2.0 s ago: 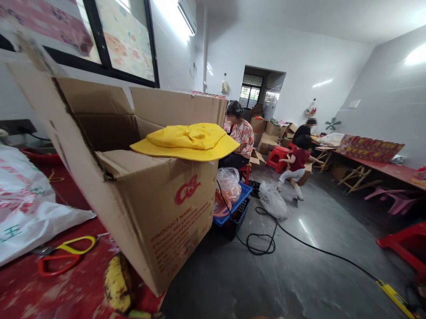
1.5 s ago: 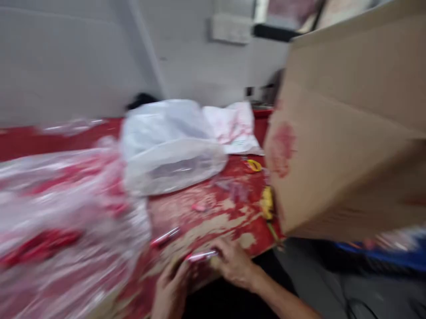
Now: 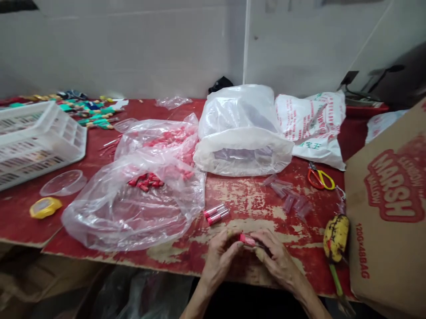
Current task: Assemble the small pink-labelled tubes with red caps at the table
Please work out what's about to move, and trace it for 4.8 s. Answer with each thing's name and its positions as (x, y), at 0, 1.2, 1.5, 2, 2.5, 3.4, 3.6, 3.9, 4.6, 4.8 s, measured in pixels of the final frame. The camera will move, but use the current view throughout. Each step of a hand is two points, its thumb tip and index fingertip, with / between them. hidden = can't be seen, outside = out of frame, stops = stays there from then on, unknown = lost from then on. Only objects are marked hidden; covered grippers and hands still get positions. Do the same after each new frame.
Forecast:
pink-labelled tube with red cap: (250, 241) (244, 246) (245, 247) (238, 250) (243, 241) (241, 255) (277, 247) (272, 243) (260, 235) (237, 256)
left hand: (242, 240)/(245, 234) (234, 246)/(234, 239) (234, 245)/(236, 239) (226, 239)/(230, 239) (221, 244)/(227, 242) (207, 233)/(217, 230) (206, 236)/(210, 232) (213, 238)/(215, 234) (222, 246)/(222, 235) (233, 261)/(233, 246)
right hand: (257, 248)/(248, 237) (253, 255)/(247, 243) (254, 252)/(251, 249) (251, 253)/(245, 244) (255, 249)/(250, 240) (254, 257)/(248, 249) (283, 250)/(281, 250) (280, 249)/(282, 251) (263, 237)/(258, 231) (243, 264)/(241, 251)

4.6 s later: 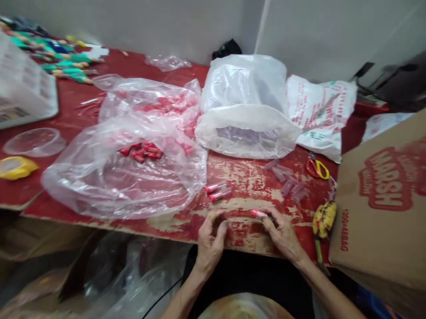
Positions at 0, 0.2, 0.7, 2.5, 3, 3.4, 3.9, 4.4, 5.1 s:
pink-labelled tube with red cap: (260, 214) (238, 231) (74, 269) hidden hidden hidden hidden hidden hidden
pink-labelled tube with red cap: (220, 194) (220, 194) (220, 194) (220, 194) (220, 194) (220, 194) (217, 197) (227, 208) (240, 220)
left hand: (224, 222)/(225, 212) (237, 235)/(236, 222) (74, 266)/(77, 262) outside unknown
right hand: (263, 216)/(257, 211) (243, 238)/(241, 228) (224, 251)/(222, 243) outside unknown

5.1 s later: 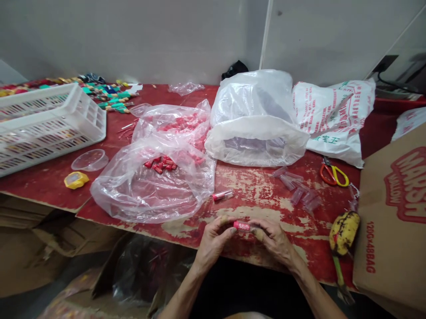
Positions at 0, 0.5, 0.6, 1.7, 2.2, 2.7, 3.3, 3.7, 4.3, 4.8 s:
pink-labelled tube with red cap: (246, 227) (246, 228) (246, 226) (246, 230) (243, 230) (245, 230) (242, 229) (251, 212) (253, 211) (256, 211)
pink-labelled tube with red cap: (224, 195) (224, 195) (224, 195) (224, 195) (224, 195) (224, 195) (224, 195) (224, 195) (220, 204) (245, 227)
left hand: (237, 229)/(238, 221) (236, 230)/(237, 222) (235, 229)/(236, 221) (235, 232)/(235, 223) (233, 231)/(233, 222) (233, 231)/(234, 224) (234, 230)/(237, 224) (220, 222)/(223, 213) (211, 217)/(207, 209) (237, 232)/(236, 228)
right hand: (252, 229)/(246, 228) (256, 228)/(252, 228) (255, 231)/(252, 222) (259, 229)/(260, 242) (252, 237)/(249, 231) (254, 230)/(250, 229) (245, 231)/(243, 222) (255, 215)/(253, 207) (225, 207)/(222, 204) (255, 235)/(243, 226)

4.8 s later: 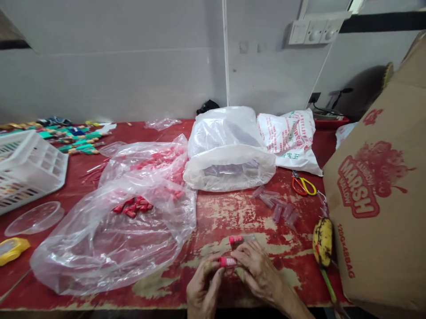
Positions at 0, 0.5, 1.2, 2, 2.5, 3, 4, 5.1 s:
pink-labelled tube with red cap: (242, 239) (242, 239) (242, 239) (242, 239) (242, 239) (241, 240) (227, 266) (227, 269)
pink-labelled tube with red cap: (232, 261) (233, 259) (233, 261) (231, 260) (241, 224) stops
left hand: (223, 270)/(222, 266) (224, 263)/(222, 262) (220, 264)/(221, 263) (220, 265)/(221, 265) (226, 238)/(228, 233) (230, 244)/(235, 244) (214, 269)/(213, 265) (215, 272)/(216, 269)
right hand: (244, 268)/(230, 262) (241, 260)/(237, 259) (243, 259)/(241, 267) (241, 262)/(238, 248) (247, 221)/(246, 222) (252, 245)/(246, 236) (242, 261)/(243, 282) (234, 272)/(230, 264)

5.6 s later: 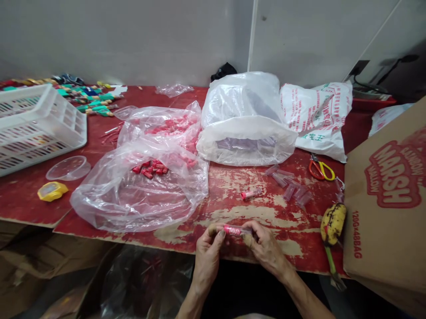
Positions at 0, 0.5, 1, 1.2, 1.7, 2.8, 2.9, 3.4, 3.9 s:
left hand: (225, 231)/(227, 231) (225, 231)/(225, 231) (224, 231)/(224, 231) (225, 231)/(225, 232) (227, 232)/(228, 232) (224, 231)/(224, 231) (223, 230)/(223, 231) (223, 231)/(222, 224) (224, 237)/(223, 228)
right hand: (243, 233)/(243, 235) (247, 230)/(247, 240) (242, 236)/(239, 229) (245, 231)/(241, 228) (246, 232)/(245, 235) (243, 239)/(237, 234) (244, 239)/(238, 233) (240, 237)/(238, 224) (242, 232)/(243, 242)

